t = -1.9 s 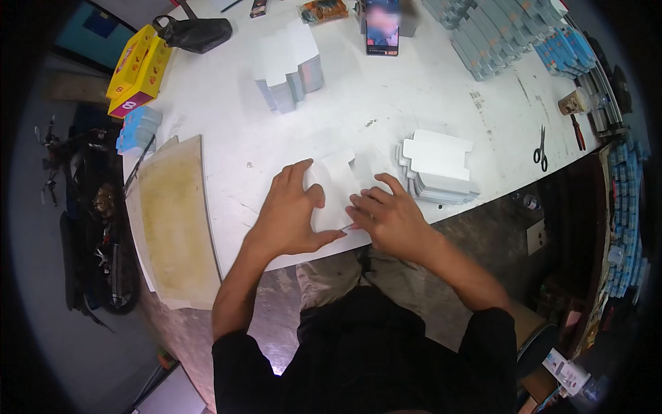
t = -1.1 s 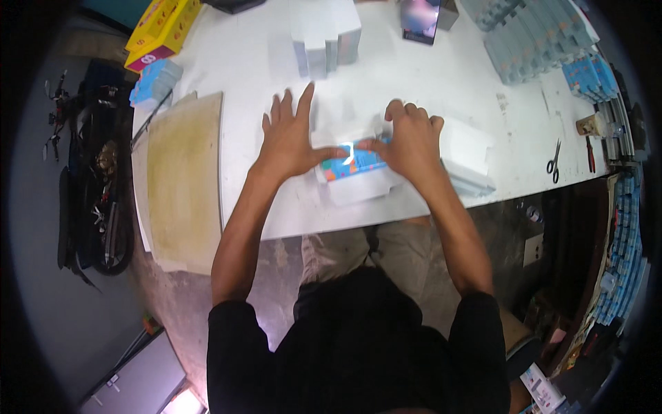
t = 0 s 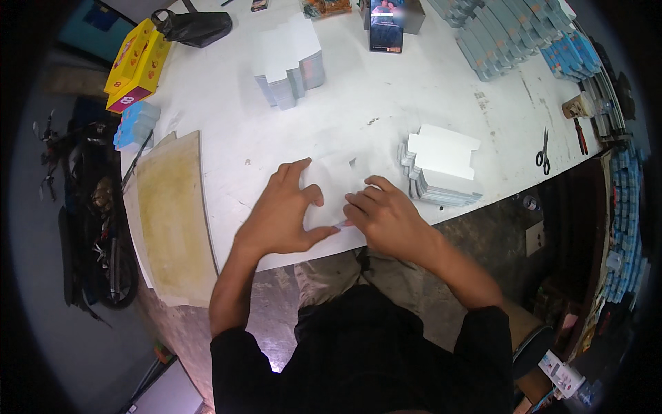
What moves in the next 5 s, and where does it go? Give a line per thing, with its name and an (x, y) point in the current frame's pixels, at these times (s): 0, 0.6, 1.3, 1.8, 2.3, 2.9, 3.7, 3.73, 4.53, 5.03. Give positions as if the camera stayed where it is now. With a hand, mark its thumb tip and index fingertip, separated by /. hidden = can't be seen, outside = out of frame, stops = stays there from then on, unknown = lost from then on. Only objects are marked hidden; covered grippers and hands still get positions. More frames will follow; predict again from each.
white and blue carton blank: (333, 194) (323, 183) (319, 182) (331, 185) (430, 156) (443, 149) (443, 149) (443, 149) hidden hidden
white and blue carton blank: hidden hidden hidden hidden (329, 200) (332, 195) (329, 186) (326, 186) (443, 146) (443, 146)
left hand: (324, 229)/(316, 198) (313, 191)/(298, 125) (310, 222)/(284, 131) (290, 200)/(275, 120) (295, 253)/(262, 184) (327, 205)/(320, 185) (314, 200)/(276, 125) (314, 200)/(275, 125) (317, 201)/(310, 181) (321, 219)/(316, 185)
right hand: (358, 226)/(354, 212) (313, 173)/(328, 118) (323, 150)/(318, 107) (313, 151)/(315, 107) (445, 192)/(441, 180) (356, 226)/(347, 212) (336, 181)/(360, 155) (334, 181)/(356, 154) (390, 222)/(388, 206) (346, 215)/(343, 205)

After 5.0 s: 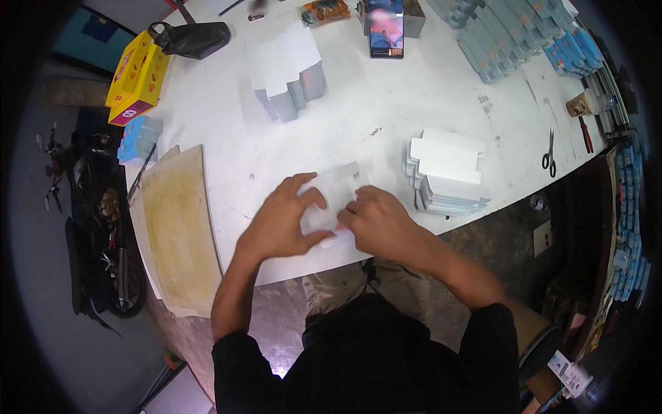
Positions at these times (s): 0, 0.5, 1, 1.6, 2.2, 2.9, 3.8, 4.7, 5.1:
white and blue carton blank: (333, 202) (326, 198) (448, 159) (449, 155) (449, 155) hidden hidden hidden hidden
white and blue carton blank: hidden hidden (341, 206) (335, 205) (328, 199) (452, 156) (445, 150) hidden hidden
white and blue carton blank: hidden hidden hidden hidden hidden (340, 205) (328, 196) (447, 169) (453, 153)
left hand: (325, 232)/(320, 199) (315, 208)/(291, 139) (321, 211)/(312, 185) (330, 239)/(321, 208) (313, 204)/(287, 146) (318, 218)/(294, 170) (321, 216)/(304, 159) (309, 223)/(270, 160) (320, 209)/(318, 186)
right hand: (350, 227)/(347, 217) (335, 195)/(338, 172) (463, 205)/(458, 188) (356, 240)/(355, 227) (334, 185)/(349, 157) (460, 203)/(457, 187) (335, 190)/(343, 160) (457, 217)/(448, 197) (364, 244)/(358, 224)

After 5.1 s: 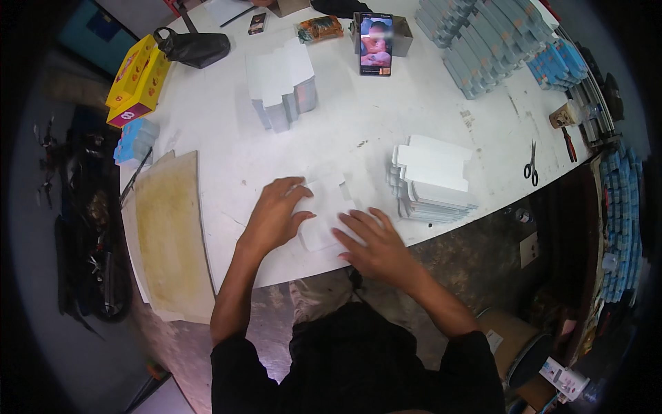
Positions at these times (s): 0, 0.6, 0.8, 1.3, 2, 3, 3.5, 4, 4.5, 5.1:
white and blue carton blank: (325, 213) (316, 207) (316, 208) (439, 169) (435, 162) hidden hidden hidden hidden hidden
white and blue carton blank: hidden hidden hidden (327, 212) (327, 206) (431, 165) (434, 159) (434, 159) hidden hidden
white and blue carton blank: hidden hidden hidden hidden hidden (326, 212) (326, 213) (322, 203) (431, 170) (443, 158)
left hand: (308, 217)/(307, 195) (315, 221)/(303, 159) (313, 220)/(290, 149) (307, 219)/(289, 180) (313, 236)/(311, 207) (313, 215)/(304, 194) (319, 234)/(315, 209) (313, 213)/(299, 154) (273, 214)/(267, 173) (319, 233)/(310, 212)
right hand: (350, 251)/(345, 231) (319, 200)/(331, 180) (325, 201)/(329, 184) (443, 209)/(447, 191) (339, 236)/(340, 227) (440, 210)/(443, 191) (345, 244)/(342, 230) (330, 192)/(337, 174) (433, 218)/(428, 205) (345, 242)/(340, 230)

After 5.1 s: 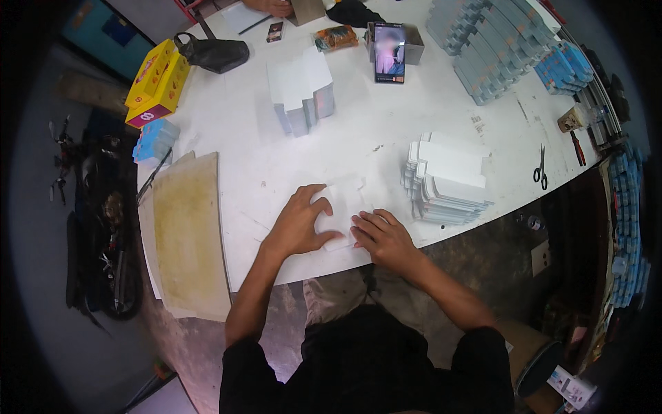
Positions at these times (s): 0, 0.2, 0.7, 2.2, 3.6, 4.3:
white and blue carton blank: (341, 212) (343, 210) (334, 209) (454, 156) hidden hidden
white and blue carton blank: hidden hidden hidden (351, 240) (457, 161) hidden
stack of white carton blanks: (446, 180) (446, 180) (446, 180) (446, 180) (446, 180) (437, 190)
left hand: (334, 234)/(326, 213) (331, 237)/(328, 205) (326, 214)/(308, 165) (349, 273)/(350, 232) (356, 258)/(342, 217) (413, 204)/(408, 208)
right hand: (359, 243)/(355, 231) (356, 229)/(355, 221) (344, 199)/(355, 176) (370, 271)/(363, 260) (483, 200)/(483, 186) (454, 175)/(444, 175)

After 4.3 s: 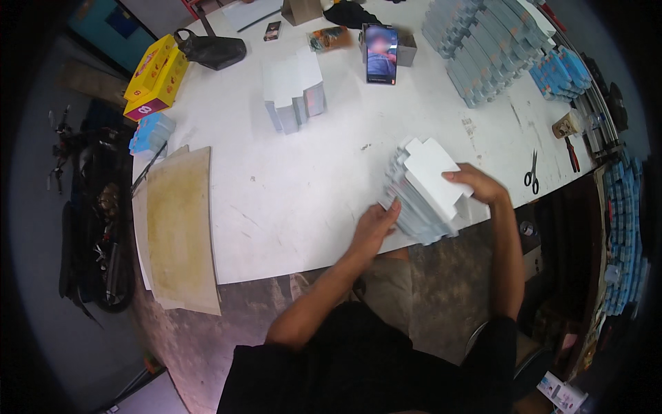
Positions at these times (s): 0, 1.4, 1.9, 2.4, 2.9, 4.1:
stack of white carton blanks: (425, 189) (337, 212) (337, 202) (339, 213) (337, 194) (357, 217)
left hand: (400, 201)/(397, 207) (333, 245)/(281, 181) (333, 239)/(282, 180) (335, 244)/(285, 188) (325, 228)/(306, 178) (282, 243)/(296, 235)
right hand: (444, 176)/(435, 175) (346, 247)/(365, 167) (355, 243)/(360, 178) (350, 244)/(355, 195) (347, 230)/(354, 180) (382, 186)/(369, 178)

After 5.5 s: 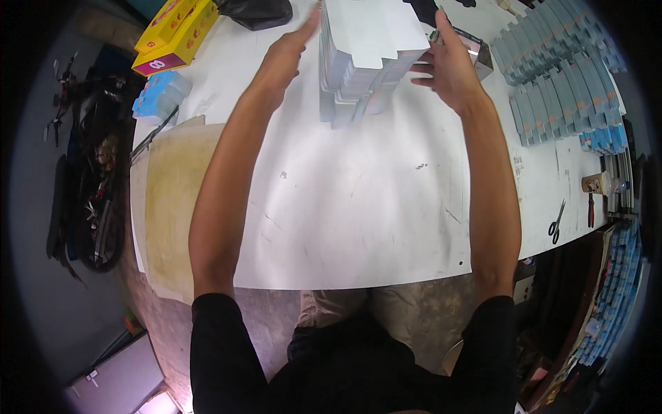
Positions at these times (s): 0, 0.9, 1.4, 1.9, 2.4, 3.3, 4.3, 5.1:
stack of white carton blanks: (370, 47) (342, 44) (345, 40) (360, 37) stops
tall stack of white carton blanks: (355, 100) (344, 97) (343, 97) (351, 88) stops
stack of blue carton blanks: (161, 96) (161, 96) (161, 96) (161, 96) (161, 96) (207, 69) (256, 109) (333, 269)
black strap: (155, 131) (155, 131) (155, 131) (155, 131) (155, 131) (186, 126) (195, 177) (170, 144)
left hand: (316, 17)/(301, 33) (299, 40)/(314, 40) (299, 40)/(318, 38) (215, 79)/(210, 76) (140, 98)/(142, 118) (201, 60)/(195, 76) (252, 91)/(249, 108) (322, 297)/(353, 263)
right hand: (427, 22)/(403, 40) (391, 26)/(368, 24) (395, 20)/(363, 26) (453, 108)/(429, 100) (462, 152)/(445, 142) (417, 173)/(418, 156) (291, 118)/(290, 122) (358, 267)/(388, 197)

